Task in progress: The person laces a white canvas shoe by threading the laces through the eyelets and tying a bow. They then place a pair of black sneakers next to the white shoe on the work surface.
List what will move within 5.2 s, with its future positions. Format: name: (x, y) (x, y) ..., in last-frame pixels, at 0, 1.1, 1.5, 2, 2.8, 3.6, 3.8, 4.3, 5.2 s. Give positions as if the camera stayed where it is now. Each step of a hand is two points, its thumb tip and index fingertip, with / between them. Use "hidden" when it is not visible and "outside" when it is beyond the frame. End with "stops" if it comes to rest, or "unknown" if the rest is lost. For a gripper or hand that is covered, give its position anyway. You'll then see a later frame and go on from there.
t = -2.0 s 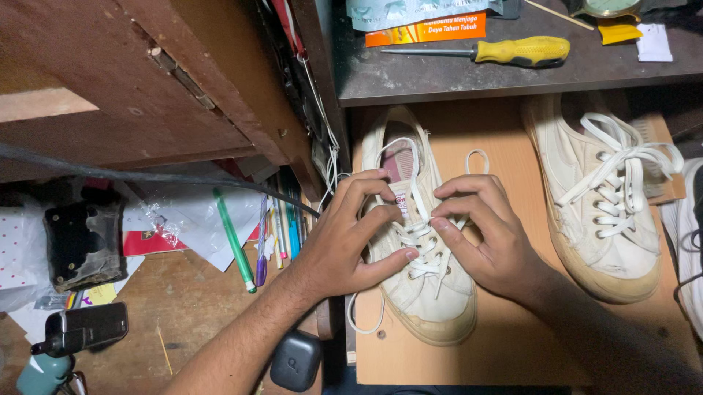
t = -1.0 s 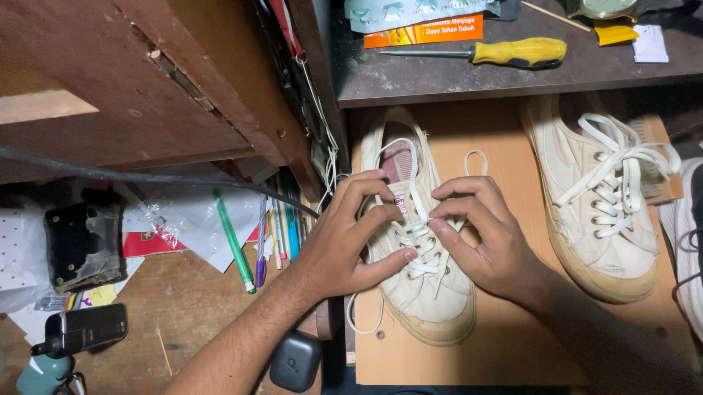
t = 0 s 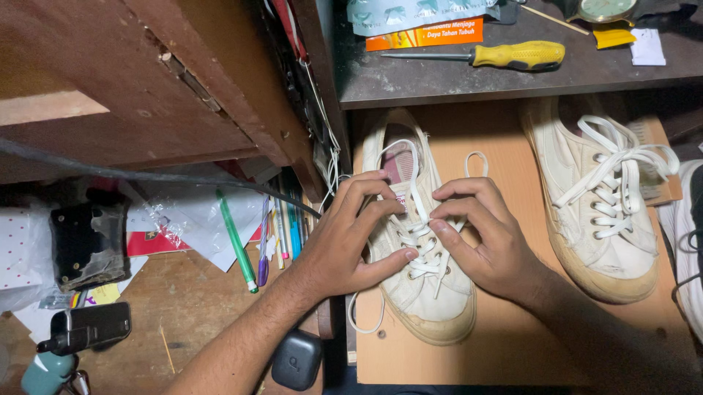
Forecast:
white canvas shoe: (418, 236) (416, 234) (418, 236) (419, 258) (420, 242) (419, 242) (420, 242) (416, 245) (410, 246)
white shoelace: (421, 228) (422, 228) (423, 231) (427, 232) (427, 237) (450, 236) (448, 238) (448, 237) (443, 262)
black earbud case: (295, 361) (288, 341) (225, 315) (205, 321) stops
left hand: (414, 256)/(402, 210) (317, 349)/(305, 321) (269, 310)/(241, 279) (412, 260)/(411, 210) (403, 253)/(403, 202) (403, 249)/(413, 202) (402, 251)/(406, 204) (389, 231)/(397, 187) (360, 220)/(359, 185)
right hand: (435, 229)/(437, 215) (434, 225)/(436, 216) (437, 224)/(441, 215) (459, 209)/(452, 196) (439, 234)/(439, 223) (649, 185)/(661, 163) (664, 184)/(679, 163) (647, 202)/(686, 177) (524, 315)/(479, 256)

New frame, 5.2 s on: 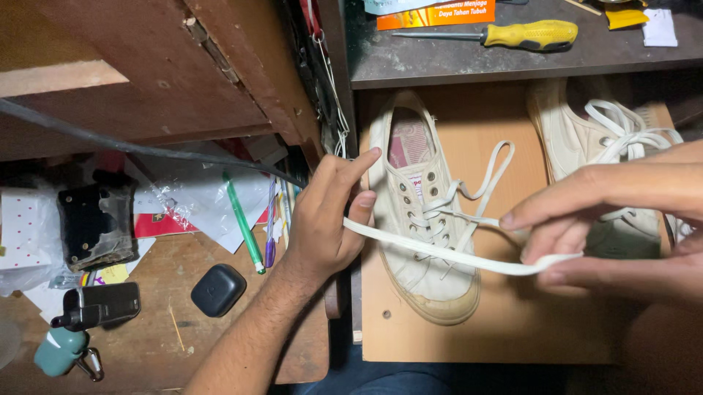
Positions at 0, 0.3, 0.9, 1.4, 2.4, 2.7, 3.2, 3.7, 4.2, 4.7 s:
white shoelace: (456, 225) (443, 227) (429, 248) (432, 247) (431, 249) (431, 249) (429, 247) (428, 243) (433, 218) (426, 224)
left hand: (373, 188)/(372, 152) (378, 202)/(371, 188) (381, 198)/(371, 198) (397, 206)/(385, 205) (396, 213)/(383, 212) (396, 216)/(383, 212) (403, 215)/(392, 213) (403, 212)/(398, 196) (399, 216)/(405, 191) (392, 208)/(402, 191)
right hand: (535, 273)/(493, 217) (513, 274)/(462, 234) (416, 210)/(405, 188) (419, 211)/(405, 184) (417, 211)/(403, 183) (418, 211)/(404, 184) (426, 201)/(399, 176) (413, 197)/(405, 172) (449, 171)/(456, 155) (418, 209)/(417, 188)

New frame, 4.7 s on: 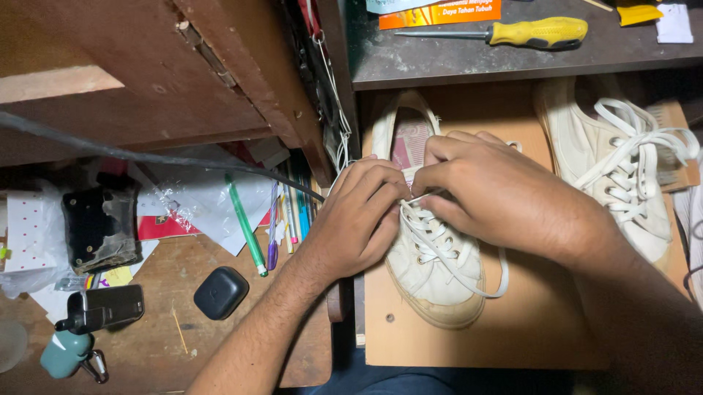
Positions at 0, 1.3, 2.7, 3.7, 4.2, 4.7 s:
white shoelace: (428, 228) (428, 225) (434, 216) (440, 209) stops
right hand: (420, 213)/(419, 191) (423, 208)/(423, 192) (430, 188)/(436, 177) (495, 182)/(502, 178) (479, 152)/(490, 145) (506, 178)/(512, 176)

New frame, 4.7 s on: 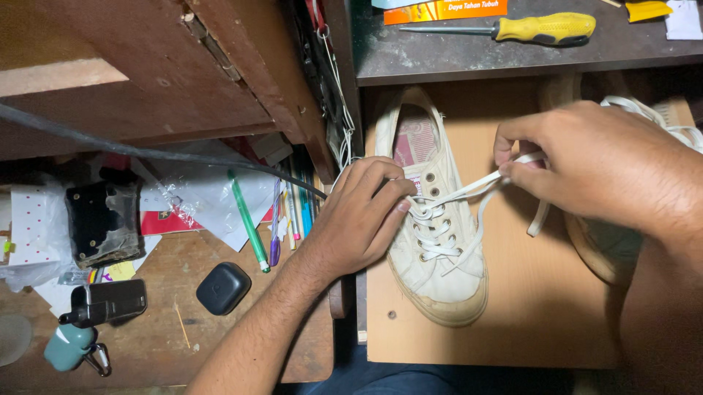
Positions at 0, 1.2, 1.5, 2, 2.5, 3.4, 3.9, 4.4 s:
white shoelace: (445, 203) (432, 205) (433, 203) (431, 205) (429, 210) (437, 210) stops
left hand: (407, 206)/(412, 189) (399, 200)/(408, 184) (399, 199)/(408, 184) (394, 211)/(402, 189) (401, 205)/(407, 189) (394, 210)/(406, 182) (415, 220)/(415, 198) (418, 219)/(419, 200)
right hand: (512, 175)/(518, 173) (433, 166)/(455, 159) (433, 164)/(430, 142) (436, 213)/(424, 185) (438, 206)/(418, 189) (470, 197)/(483, 193) (452, 210)/(445, 191) (448, 213)/(445, 190)

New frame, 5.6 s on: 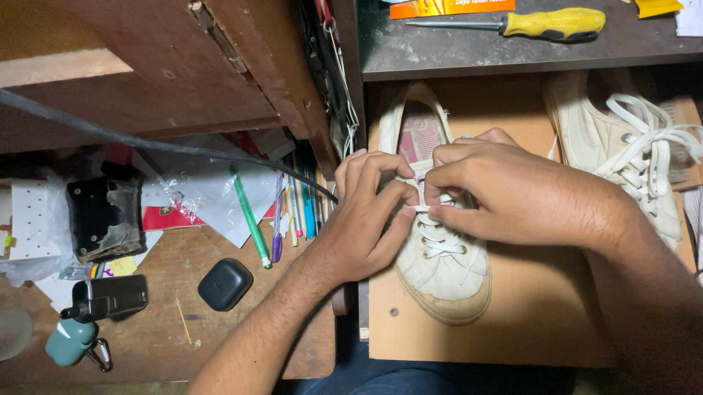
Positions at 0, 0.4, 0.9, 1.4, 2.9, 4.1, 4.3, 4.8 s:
white shoelace: (426, 212) (428, 209) (426, 216) (432, 210) (446, 196) (438, 204) (429, 227) (422, 222)
left hand: (409, 214)/(411, 202) (405, 209)/(413, 196) (403, 203)/(410, 189) (408, 201)/(410, 186) (406, 208)/(410, 192) (414, 208)/(416, 197) (414, 203)/(416, 195) (412, 199)/(411, 187)
right hand: (428, 222)/(432, 208) (425, 182)/(419, 160) (425, 201)/(417, 175) (431, 183)/(434, 171) (488, 152)/(481, 137) (459, 185)/(451, 162) (432, 227)/(422, 213) (434, 222)/(440, 217)

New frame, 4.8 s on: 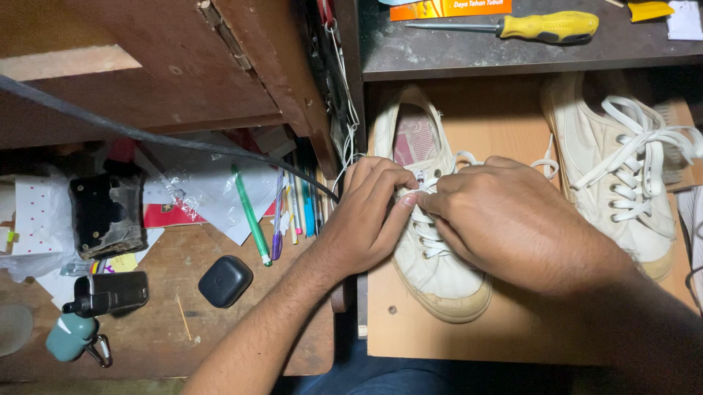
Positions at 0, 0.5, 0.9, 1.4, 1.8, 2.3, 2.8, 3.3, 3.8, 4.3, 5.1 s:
white shoelace: (423, 219) (420, 222) (422, 216) (421, 217) (416, 225) (424, 212) (423, 217) (414, 207) (444, 217) (452, 221) (460, 201)
left hand: (413, 197)/(413, 185) (402, 198)/(406, 187) (402, 201)/(405, 185) (401, 196)/(404, 183) (400, 195)/(403, 183) (404, 203)/(410, 187) (407, 201)/(411, 190) (407, 199)/(411, 188) (406, 199)/(409, 190) (434, 243)/(409, 200) (419, 234)/(412, 216)
right hand: (435, 220)/(441, 215) (432, 206)/(429, 196) (436, 206)/(420, 168) (428, 219)/(408, 188) (441, 211)/(440, 194) (448, 218)/(426, 182) (434, 225)/(432, 210) (428, 250)/(434, 236) (520, 266)/(560, 254) (480, 232)/(504, 221) (503, 204)/(505, 189)

